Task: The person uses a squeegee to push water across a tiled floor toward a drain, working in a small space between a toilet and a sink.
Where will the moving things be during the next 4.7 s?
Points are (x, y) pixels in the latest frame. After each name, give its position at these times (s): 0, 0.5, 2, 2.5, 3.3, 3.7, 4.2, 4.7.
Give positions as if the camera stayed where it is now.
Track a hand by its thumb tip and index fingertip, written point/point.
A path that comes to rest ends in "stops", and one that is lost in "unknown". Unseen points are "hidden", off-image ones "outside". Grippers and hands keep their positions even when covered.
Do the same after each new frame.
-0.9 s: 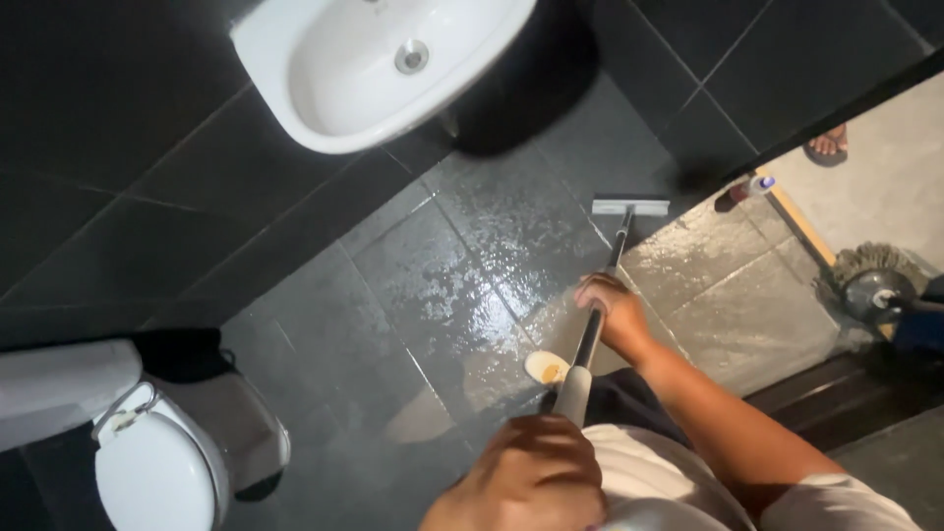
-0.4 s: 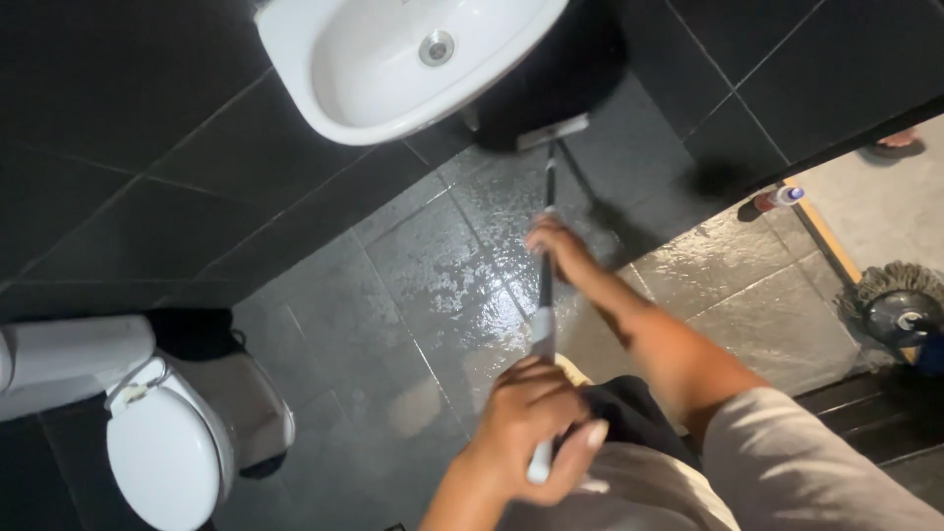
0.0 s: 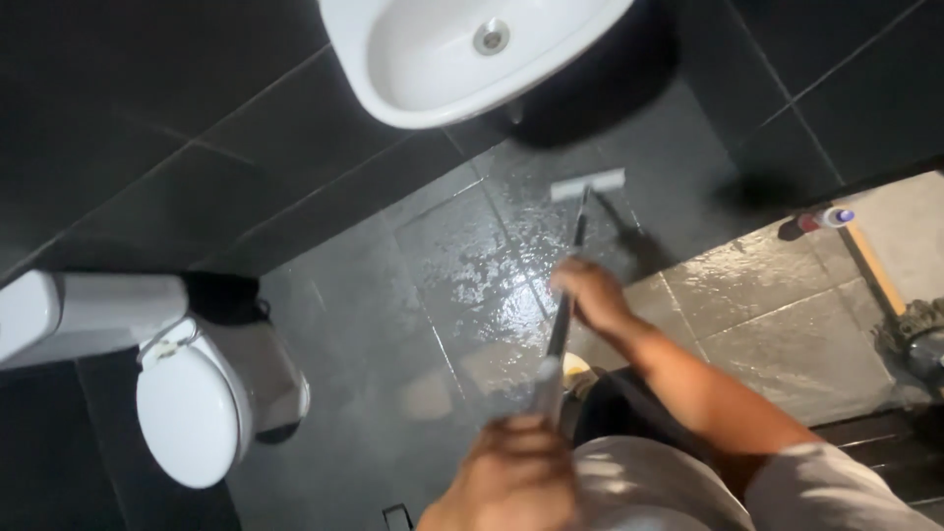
long-handled floor squeegee: (568, 295) (474, 290) (404, 445) outside outside outside outside outside
left hand: (572, 515)/(547, 506) (543, 460)/(526, 455) outside outside outside outside outside outside
right hand: (562, 286)/(557, 286) (468, 281)/(463, 284) (430, 415)/(427, 418) (479, 524)/(474, 529) outside outside outside outside

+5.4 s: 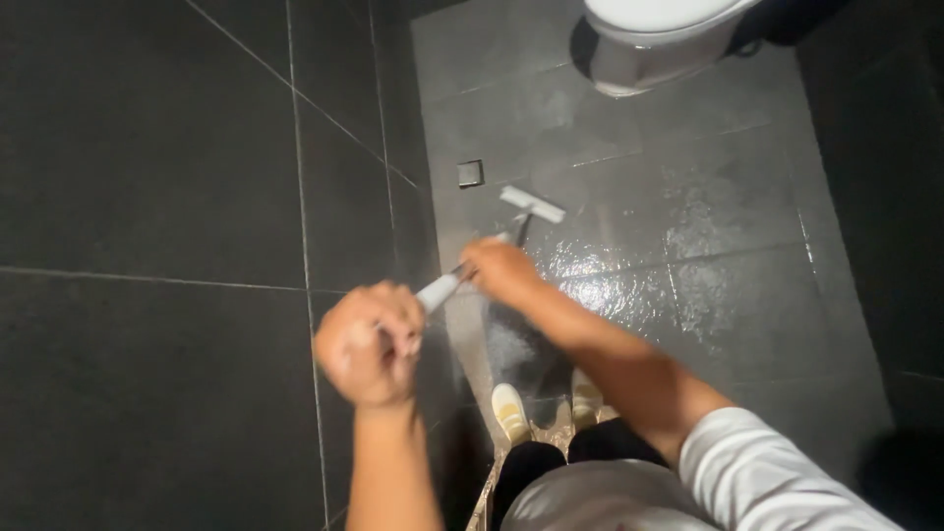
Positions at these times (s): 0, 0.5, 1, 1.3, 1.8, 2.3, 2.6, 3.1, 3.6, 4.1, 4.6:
long-handled floor squeegee: (469, 270) (611, 288) (635, 226) (605, 246) (569, 179) (566, 122) (520, 53) outside outside outside outside
left hand: (362, 331)/(401, 336) (659, 369)/(650, 369) (687, 288)/(680, 302) (630, 323)/(617, 328) (544, 226)/(535, 224) (533, 140)/(532, 141) (497, 33)/(494, 52) outside outside outside outside
right hand: (475, 275)/(467, 263) (578, 274)/(588, 282) (594, 226)/(602, 230) (577, 248)/(585, 255) (557, 200)/(568, 203) (558, 156)/(564, 158) (509, 102)/(517, 108) (499, 68)/(506, 65) (504, 15)/(501, 6) outside outside

